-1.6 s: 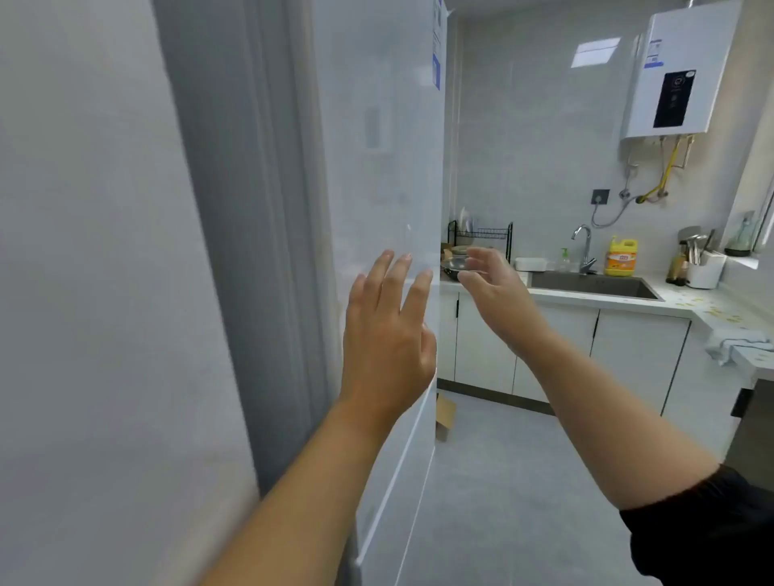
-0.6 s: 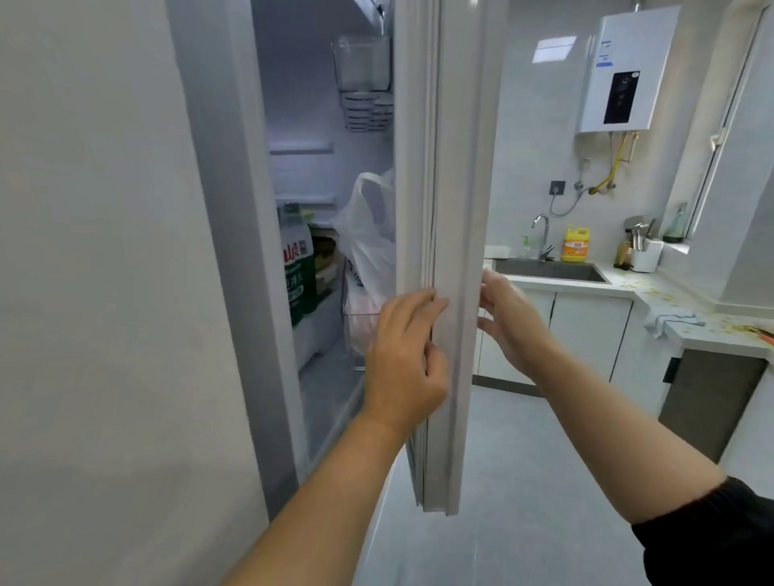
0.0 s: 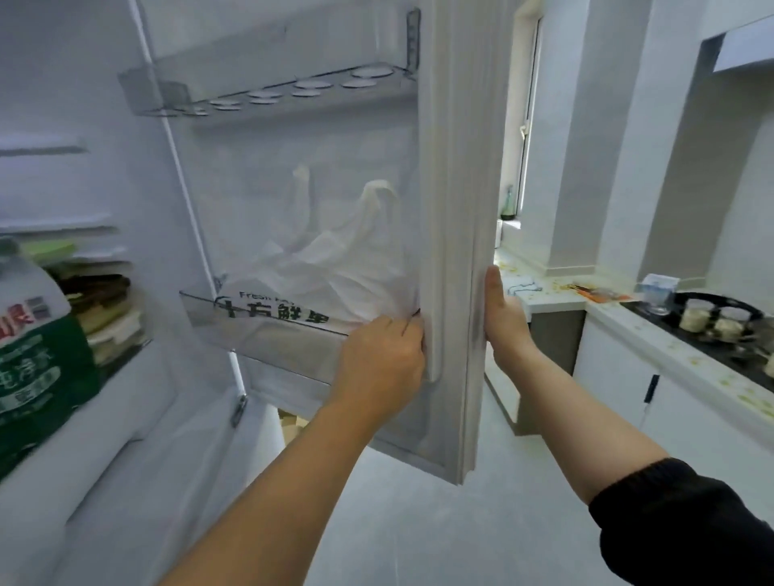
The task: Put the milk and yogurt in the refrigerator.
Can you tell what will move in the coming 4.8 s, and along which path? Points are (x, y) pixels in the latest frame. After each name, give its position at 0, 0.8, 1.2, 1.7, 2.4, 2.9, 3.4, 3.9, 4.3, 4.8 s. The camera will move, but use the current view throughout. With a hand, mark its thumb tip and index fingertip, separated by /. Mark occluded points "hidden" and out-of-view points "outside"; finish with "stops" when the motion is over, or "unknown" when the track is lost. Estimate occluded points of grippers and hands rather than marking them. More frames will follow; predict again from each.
white refrigerator door: (339, 205) (330, 199) (316, 182) stops
green and white milk carton: hidden hidden outside outside outside outside outside (768, 265) (701, 258) (580, 253)
green and white milk carton: hidden hidden outside outside outside outside outside outside (731, 268) (605, 259)
left hand: (405, 342)/(410, 332) (443, 283)/(451, 270) (523, 276)/(532, 258) (672, 268)/(683, 251) (765, 293)/(773, 294) outside outside outside/(769, 251) (713, 257)/(696, 238) (593, 250)/(574, 229)
right hand: (491, 263)/(466, 296) (502, 254)/(492, 261) (569, 257)/(561, 267) (721, 262)/(712, 265) outside outside outside outside (749, 252)/(716, 261) (629, 235)/(587, 259)

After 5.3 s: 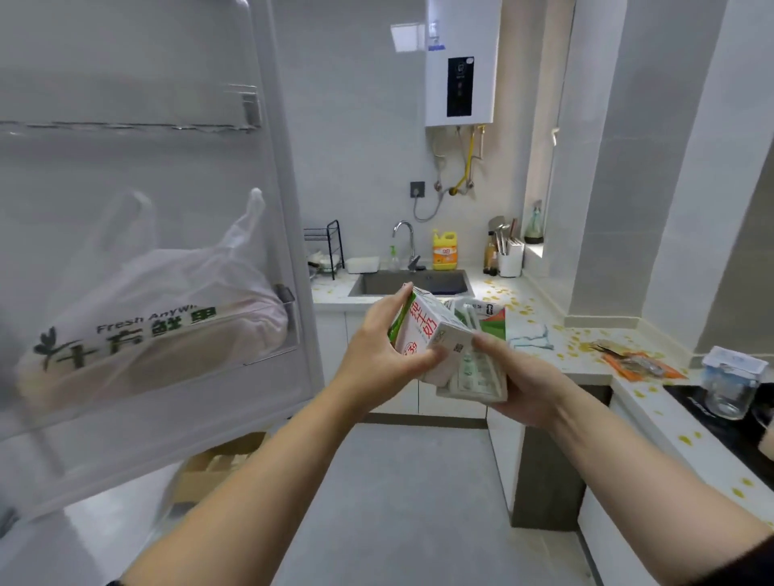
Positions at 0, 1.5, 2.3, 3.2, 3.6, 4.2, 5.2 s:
green and white milk carton: (428, 335) outside outside outside outside outside hidden
green and white milk carton: (476, 353) (20, 47) (43, 76) outside outside outside hidden
left hand: (445, 344)/(413, 276) outside outside outside outside outside (637, 286)/(654, 257)
right hand: (476, 342)/(439, 336) outside/(79, 19) outside outside/(7, 34) outside outside/(1, 7) (697, 285)/(707, 265)

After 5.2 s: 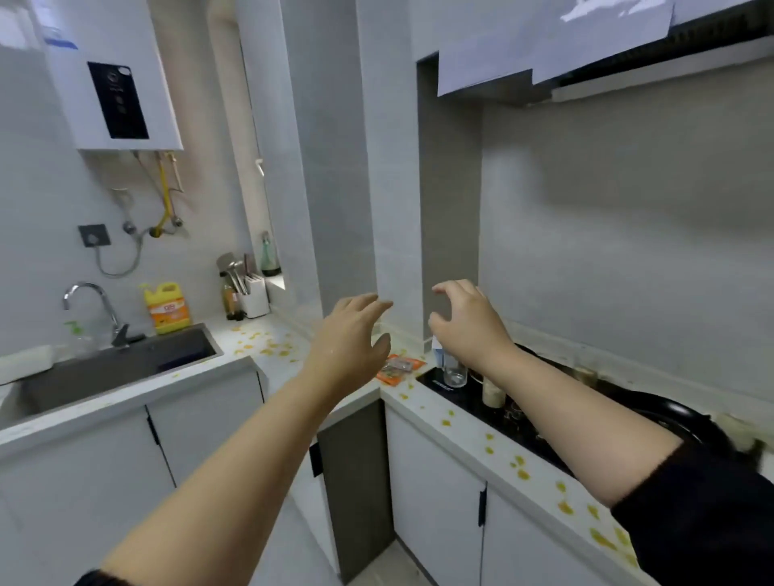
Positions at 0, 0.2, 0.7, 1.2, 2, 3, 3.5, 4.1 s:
blue and white yogurt tub: (440, 350) (440, 350) (440, 350) (446, 339) (421, 305) (220, 387) hidden hidden
left hand: (387, 325)/(391, 288) (414, 333)/(416, 305) (420, 319)/(425, 309) (435, 333)/(431, 340) (410, 302)/(412, 307) (149, 345)/(164, 350) unknown
right hand: (433, 307)/(432, 284) (459, 314)/(456, 296) (448, 313)/(452, 303) (460, 337)/(461, 339) (424, 306)/(437, 296) (230, 395)/(232, 305) unknown

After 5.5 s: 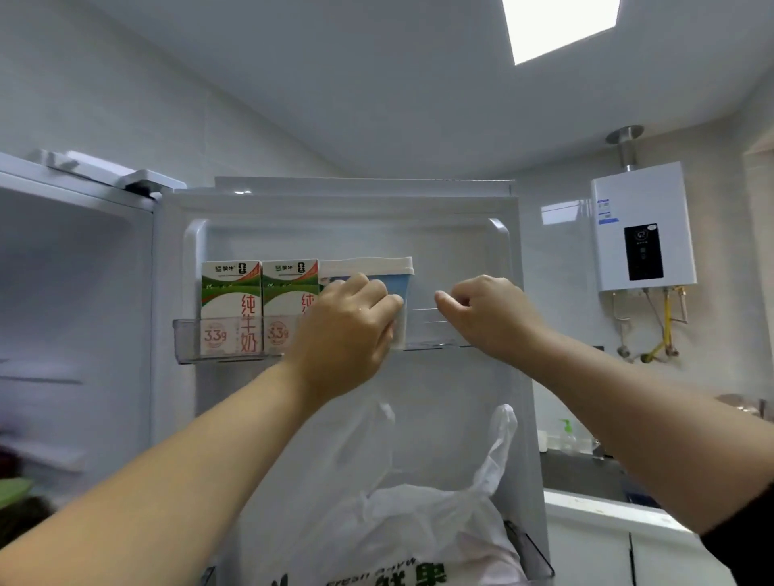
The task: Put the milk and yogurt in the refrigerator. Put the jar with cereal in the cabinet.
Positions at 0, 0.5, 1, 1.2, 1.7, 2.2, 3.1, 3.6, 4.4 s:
white refrigerator door: (351, 411) (351, 411) (311, 432) (282, 439) outside hidden hidden hidden hidden
blue and white yogurt tub: (368, 302) (339, 285) (339, 285) (339, 285) (339, 285) (339, 285) hidden hidden hidden
left hand: (391, 315)/(390, 308) (441, 376)/(454, 320) (428, 384)/(451, 315) (412, 399)/(431, 317) outside unknown
right hand: (440, 290)/(471, 322) (567, 323)/(578, 305) (597, 361)/(580, 371) (614, 373)/(599, 393) unknown

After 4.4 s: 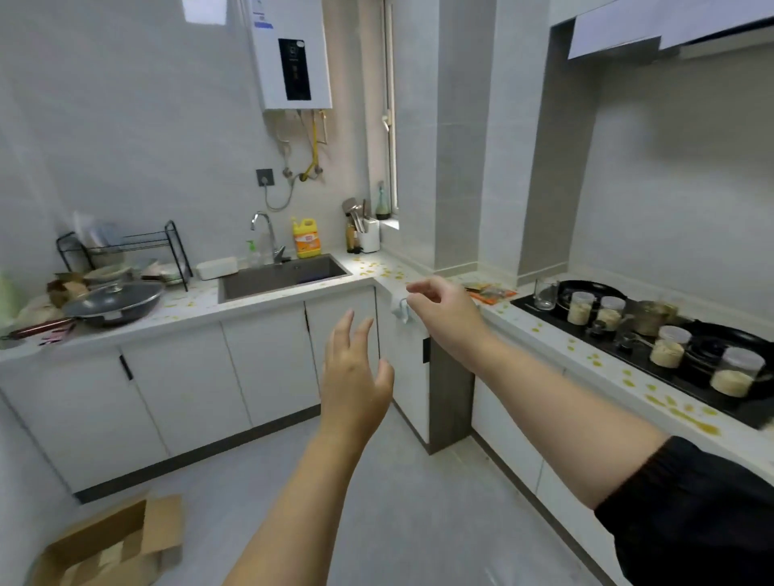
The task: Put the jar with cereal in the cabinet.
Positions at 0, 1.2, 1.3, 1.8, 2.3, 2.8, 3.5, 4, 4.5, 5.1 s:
left hand: (382, 357)/(368, 313) outside outside outside outside outside outside unknown
right hand: (409, 292)/(403, 283) outside outside outside outside outside unknown

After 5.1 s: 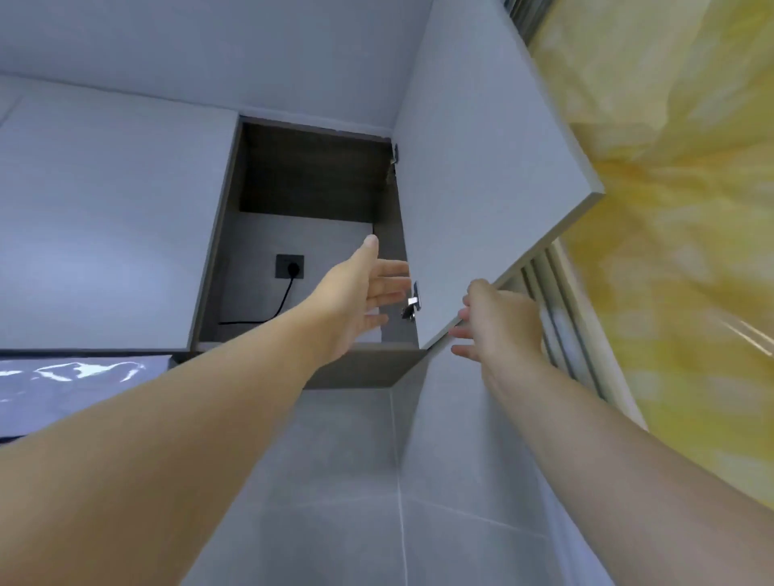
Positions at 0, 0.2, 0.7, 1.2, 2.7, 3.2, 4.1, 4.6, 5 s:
clear jar of cereal: hidden hidden hidden hidden outside (250, 454) (254, 308) (233, 318) (233, 318)
clear jar of cereal: hidden hidden outside outside outside (301, 449) (326, 312) (267, 316) (260, 319)
left hand: (372, 242)/(409, 267) (258, 352)/(286, 370) outside outside outside (263, 471)/(253, 431) (268, 316)/(239, 293) (216, 348)/(221, 338) (205, 356)/(217, 329)
right hand: (471, 292)/(457, 307) (339, 377)/(341, 386) outside outside outside (276, 465)/(317, 420) (312, 316)/(341, 307) (259, 320)/(278, 328) (256, 325)/(271, 337)

